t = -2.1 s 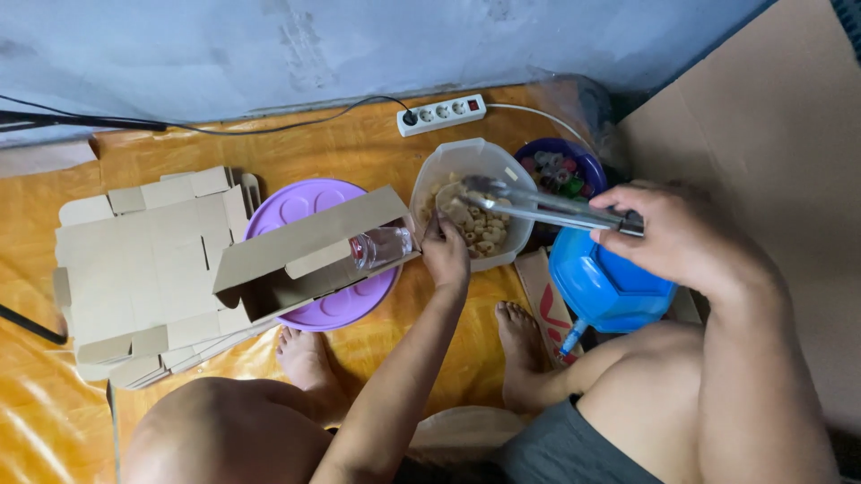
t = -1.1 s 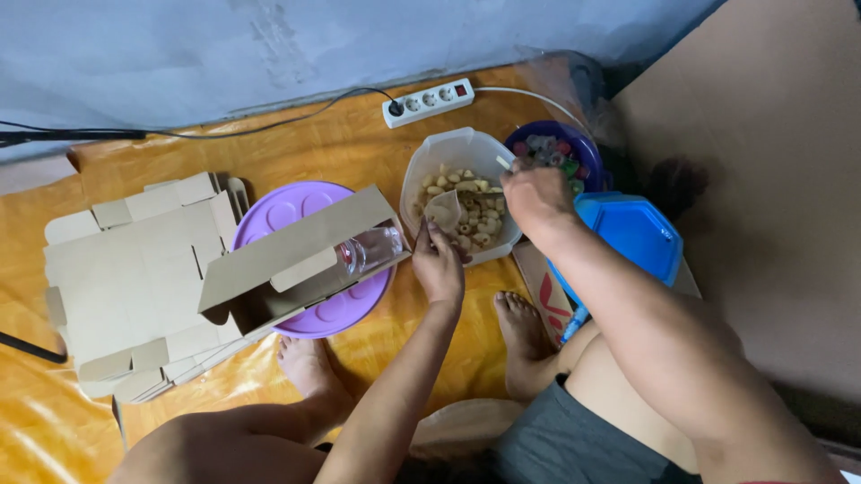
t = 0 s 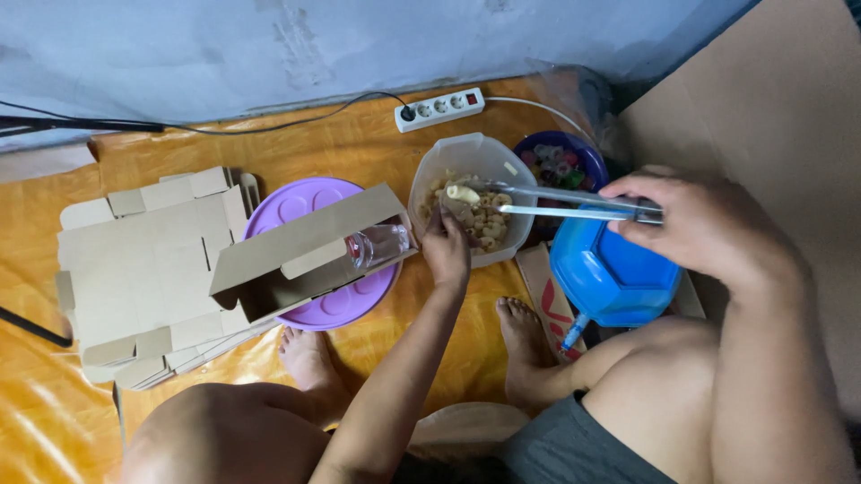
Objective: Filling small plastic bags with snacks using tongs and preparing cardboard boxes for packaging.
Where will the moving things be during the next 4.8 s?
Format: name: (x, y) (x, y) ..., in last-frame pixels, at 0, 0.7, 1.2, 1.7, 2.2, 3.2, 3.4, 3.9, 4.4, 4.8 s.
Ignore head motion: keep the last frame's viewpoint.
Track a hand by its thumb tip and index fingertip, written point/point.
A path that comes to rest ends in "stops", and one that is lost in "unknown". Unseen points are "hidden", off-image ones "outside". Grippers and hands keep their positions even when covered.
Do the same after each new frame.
metal tongs: (565, 203) (580, 174) (526, 205) (502, 209) (546, 177) (580, 201) (588, 163) (497, 56) (531, 6) (521, 9)
small clear plastic bag: (457, 208) (454, 188) (467, 164) (465, 164) (472, 185) (475, 196) (477, 190) (518, 183) (503, 186) (481, 177)
left hand: (440, 210)/(446, 197) (449, 206)/(456, 211) (450, 172)/(450, 158) (444, 172)/(439, 157) (453, 195)/(453, 186) (455, 196)/(455, 184) (460, 193)/(458, 180) (518, 153)/(515, 161) (523, 233)/(505, 176) (509, 199)/(485, 191)
right hand: (615, 228)/(606, 201) (620, 203)/(622, 180) (549, 210)/(547, 199) (525, 216)/(531, 201) (589, 192)/(589, 179) (636, 227)/(619, 198) (638, 196)/(630, 170) (533, 155)/(546, 151) (524, 139)/(539, 151) (524, 113)/(529, 150)

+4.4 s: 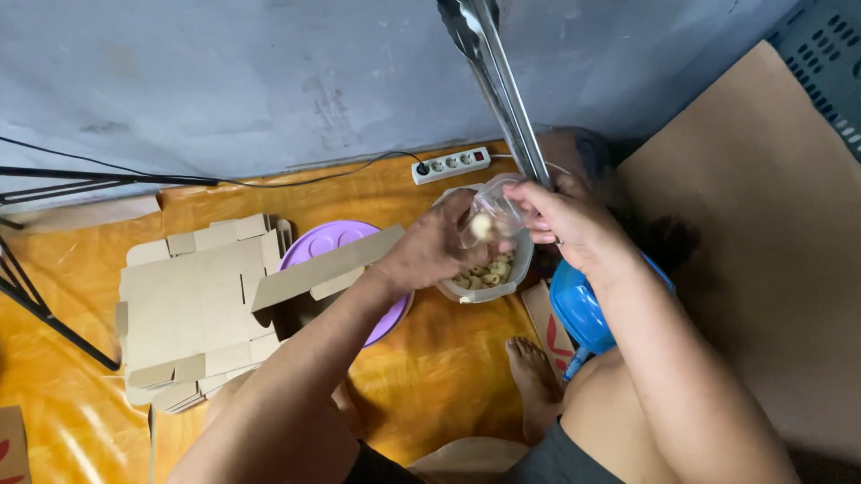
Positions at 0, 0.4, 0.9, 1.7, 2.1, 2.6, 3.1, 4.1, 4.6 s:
metal tongs: (504, 91) (494, 95) (530, 91) (491, 134) (559, 198) (507, 255) (500, 262) (588, 201) (578, 212)
small clear plastic bag: (490, 222) (470, 214) (472, 204) (483, 216) (453, 185) (465, 195) (468, 196) (450, 197) (448, 196)
left hand: (505, 258)/(492, 214) (492, 230)/(475, 226) (476, 202)/(474, 191) (469, 202)/(468, 199) (419, 178)/(428, 172) (436, 183)/(448, 177) (447, 184)/(450, 177) (430, 173)/(438, 174) (434, 168)/(442, 175)
right hand: (505, 186)/(519, 195) (500, 166)/(508, 194) (508, 177)/(518, 192) (507, 205)/(512, 204) (579, 221)/(599, 222) (525, 261)/(531, 250) (517, 263)/(527, 250) (643, 239)/(652, 209) (626, 245)/(633, 211)

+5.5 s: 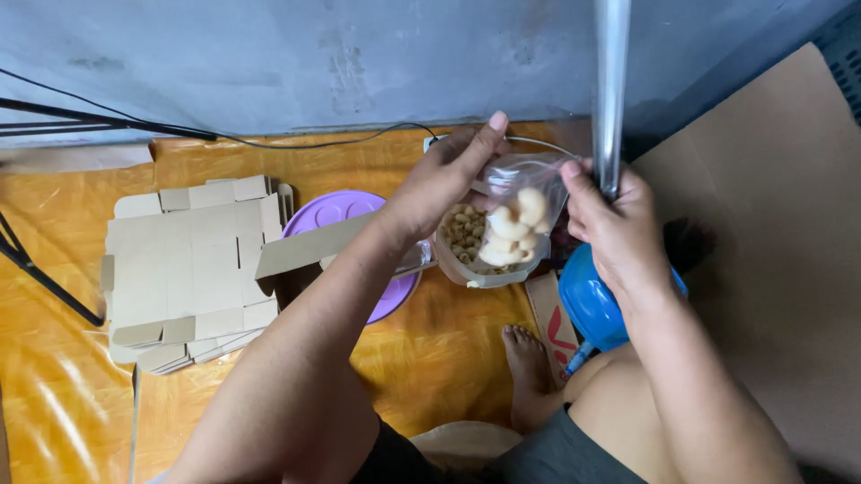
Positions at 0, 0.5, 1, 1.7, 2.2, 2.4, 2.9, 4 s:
metal tongs: (609, 81) (646, 65) (634, 66) (593, 93) (611, 110) (584, 104) (533, 83) (480, 76)
small clear plastic bag: (515, 215) (528, 191) (510, 202) (497, 211) (439, 313) (381, 303) (320, 285) (320, 281)
long folded cardboard box: (330, 253) (330, 253) (330, 253) (330, 253) (330, 253) (330, 253) (330, 253) (356, 253)
left hand: (506, 118)/(513, 153) (499, 156)/(499, 156) (482, 139)/(475, 148) (464, 191)/(457, 187) (387, 301)/(389, 307) (339, 315)/(341, 323) (319, 310)/(282, 295) (406, 262)/(384, 269)
right hand: (567, 164)/(565, 173) (585, 145)/(584, 161) (566, 154)/(573, 162) (534, 165)/(539, 168) (543, 159)/(545, 171) (531, 165)/(536, 177) (505, 156)/(507, 166) (459, 158)/(459, 166)

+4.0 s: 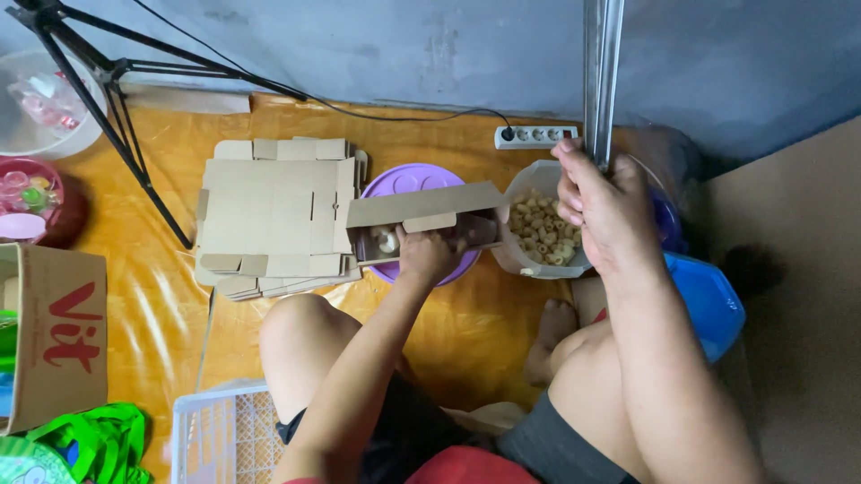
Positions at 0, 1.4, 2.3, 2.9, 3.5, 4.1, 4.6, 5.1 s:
metal tongs: (601, 74) (603, 72) (698, 418) (675, 398) (684, 394) stops
small clear plastic bag: (386, 242) (410, 244) stops
blue hexagonal lid: (693, 304) (693, 304) (693, 304) (693, 304) (687, 307) (631, 225) (566, 211) (561, 213)
left hand: (468, 238)/(445, 242) (423, 275)/(393, 251) (294, 258)/(292, 250) (291, 260)/(288, 258) (293, 260)/(290, 260) (285, 291)/(290, 286) stops
right hand: (558, 145)/(554, 153) (580, 123)/(578, 145) (675, 445)/(658, 449) (630, 406)/(623, 445) (730, 318)/(745, 339) (681, 240)/(687, 253) (603, 213)/(615, 231) (600, 216)/(615, 226)

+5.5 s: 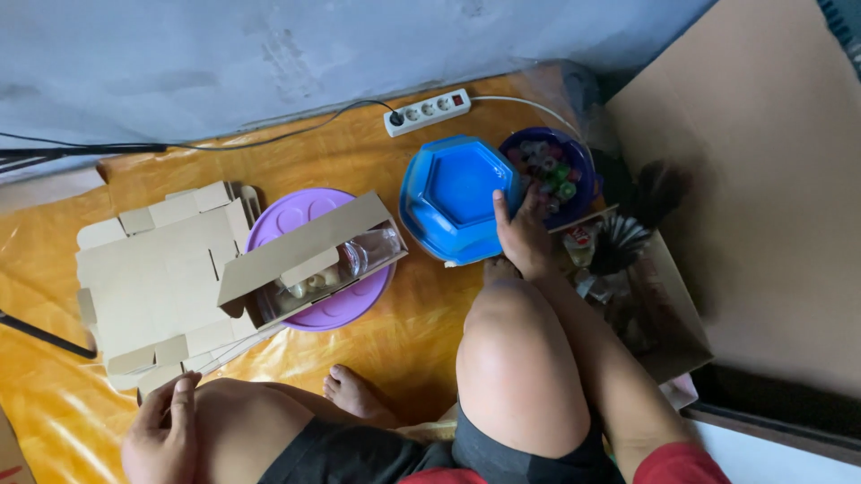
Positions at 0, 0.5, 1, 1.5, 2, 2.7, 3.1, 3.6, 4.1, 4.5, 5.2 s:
small clear plastic bag: (309, 285) (309, 285) (309, 285) (309, 285) (309, 285) (309, 285) (309, 285) (372, 239) (435, 194) (441, 193) (431, 190)
blue hexagonal lid: (461, 196) (460, 215) stops
long folded cardboard box: (312, 261) (312, 261) (312, 261) (312, 261) (312, 261) (312, 261) (316, 258) (325, 233) (463, 172) (471, 174) (452, 174)
left hand: (182, 385)/(194, 377) (172, 388)/(213, 370) (190, 415)/(224, 390) unknown
right hand: (502, 191)/(531, 186) (536, 262)/(520, 280) (580, 308)/(556, 278) (528, 347)/(515, 271) (529, 266)/(501, 278) (347, 181)/(386, 174) (334, 193)/(371, 200) (367, 189)/(399, 168) (516, 140)/(540, 128) (525, 145)/(549, 142) (446, 192)/(442, 159)

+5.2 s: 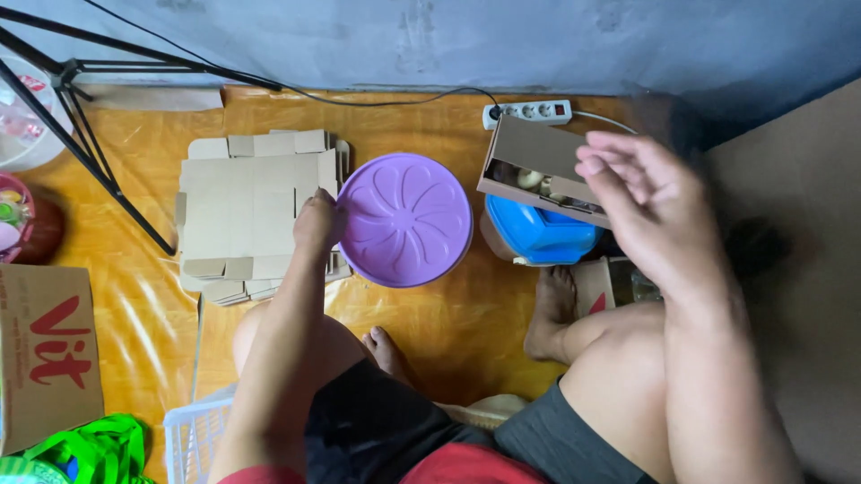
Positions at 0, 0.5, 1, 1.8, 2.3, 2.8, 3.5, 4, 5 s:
round purple lid: (404, 219) (403, 219) (402, 218) (476, 284) (479, 239) (475, 244) (483, 257) stops
left hand: (335, 207)/(332, 208) (336, 200)/(327, 200) (337, 196)/(327, 197) (467, 286)/(458, 283) (492, 255)/(472, 253) (490, 261)/(458, 258) (475, 248)/(457, 251) (487, 248)/(462, 249) (485, 253)/(464, 255)
right hand: (593, 170)/(595, 139) (579, 153)/(574, 140) (587, 158)/(580, 144) (602, 164)/(594, 155) (582, 174)/(575, 159) (662, 148)/(651, 133) (794, 396)/(789, 392) (660, 470)/(656, 462) (659, 460)/(663, 457)

